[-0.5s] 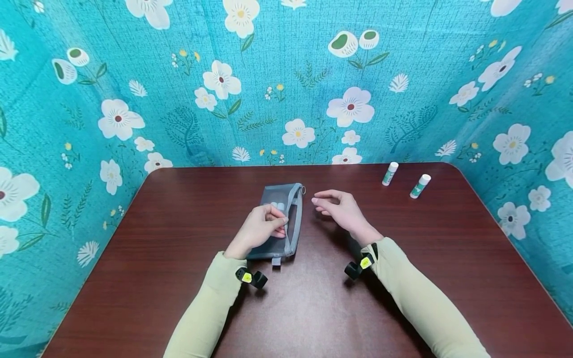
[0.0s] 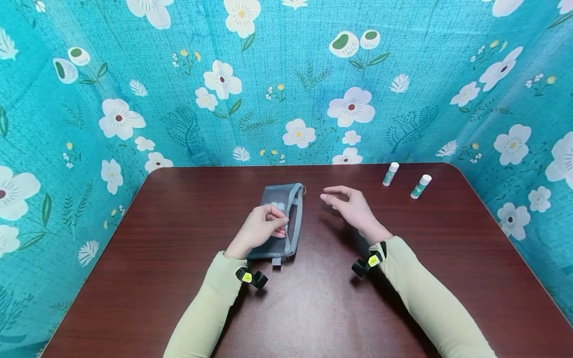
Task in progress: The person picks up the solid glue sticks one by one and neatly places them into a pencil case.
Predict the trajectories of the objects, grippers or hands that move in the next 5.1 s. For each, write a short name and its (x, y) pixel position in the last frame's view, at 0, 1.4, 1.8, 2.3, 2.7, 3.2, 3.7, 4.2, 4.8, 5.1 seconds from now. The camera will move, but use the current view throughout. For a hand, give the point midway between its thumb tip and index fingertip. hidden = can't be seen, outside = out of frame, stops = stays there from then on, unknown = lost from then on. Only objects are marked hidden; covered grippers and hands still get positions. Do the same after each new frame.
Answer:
right hand: (328, 194) (372, 180) (385, 176) (404, 168) (423, 163) (439, 163) (442, 172) (434, 185) (432, 188) (429, 186)

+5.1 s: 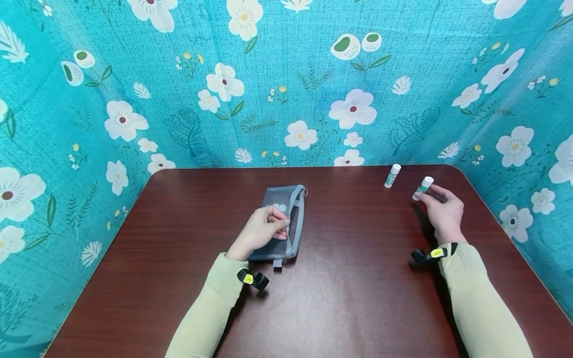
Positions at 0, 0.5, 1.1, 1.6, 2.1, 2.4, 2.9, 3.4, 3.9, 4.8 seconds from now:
white and green glue stick: (423, 189) (423, 188) (423, 188) (424, 188) (422, 186) (420, 185) (420, 183) (417, 181) (413, 178) (397, 172)
right hand: (431, 188) (428, 186) (426, 188) (428, 187) (426, 186) (425, 185) (425, 183) (423, 180) (421, 177) (403, 172)

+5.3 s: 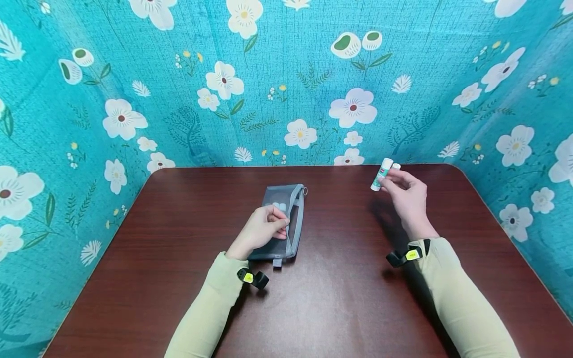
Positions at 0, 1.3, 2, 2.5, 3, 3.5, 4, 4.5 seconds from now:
white and green glue stick: (382, 174) (335, 188) (316, 199) (306, 209) (301, 214) (298, 216) hidden hidden
right hand: (387, 175) (341, 188) (323, 198) (313, 207) (307, 214) (305, 215) (308, 210) (316, 202)

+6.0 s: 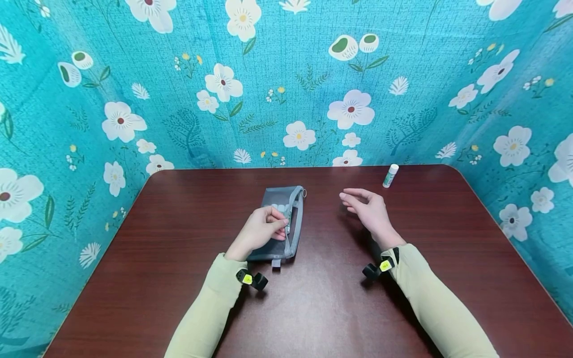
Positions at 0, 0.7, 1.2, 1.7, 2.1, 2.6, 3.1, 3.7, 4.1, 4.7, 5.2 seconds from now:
right hand: (348, 192) (365, 186) (379, 186) (391, 188) (398, 188) (402, 181) (400, 175) (396, 173) stops

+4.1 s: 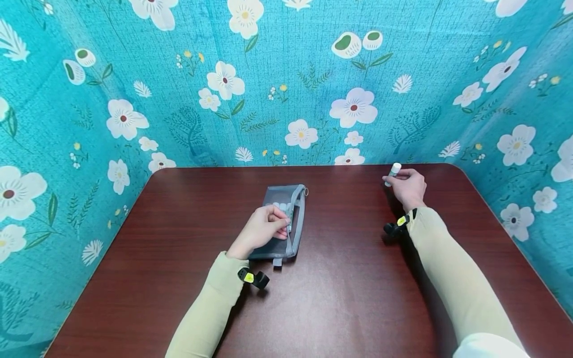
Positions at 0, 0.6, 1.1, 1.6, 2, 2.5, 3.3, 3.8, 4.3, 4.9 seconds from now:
white and green glue stick: (392, 175) (395, 174) (394, 172) (391, 171) (387, 170) (377, 171) (366, 171) (355, 171) (343, 172) (331, 181)
right hand: (397, 175) (399, 174) (398, 173) (397, 171) (393, 171) (382, 171) (372, 172) (360, 171) (348, 173) (337, 182)

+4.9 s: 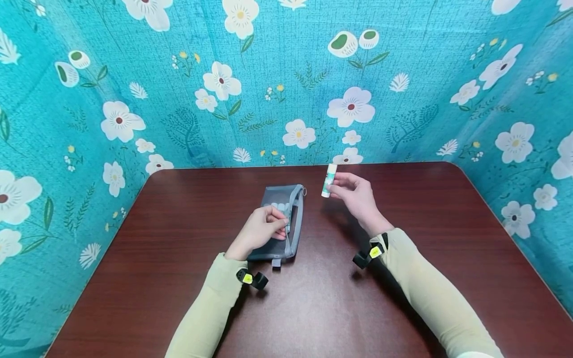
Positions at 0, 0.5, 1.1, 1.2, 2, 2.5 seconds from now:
white and green glue stick: (329, 181) (318, 193) (304, 210) (302, 212) (293, 218) (292, 218)
right hand: (335, 181) (324, 194) (310, 210) (309, 212) (301, 216) (300, 216)

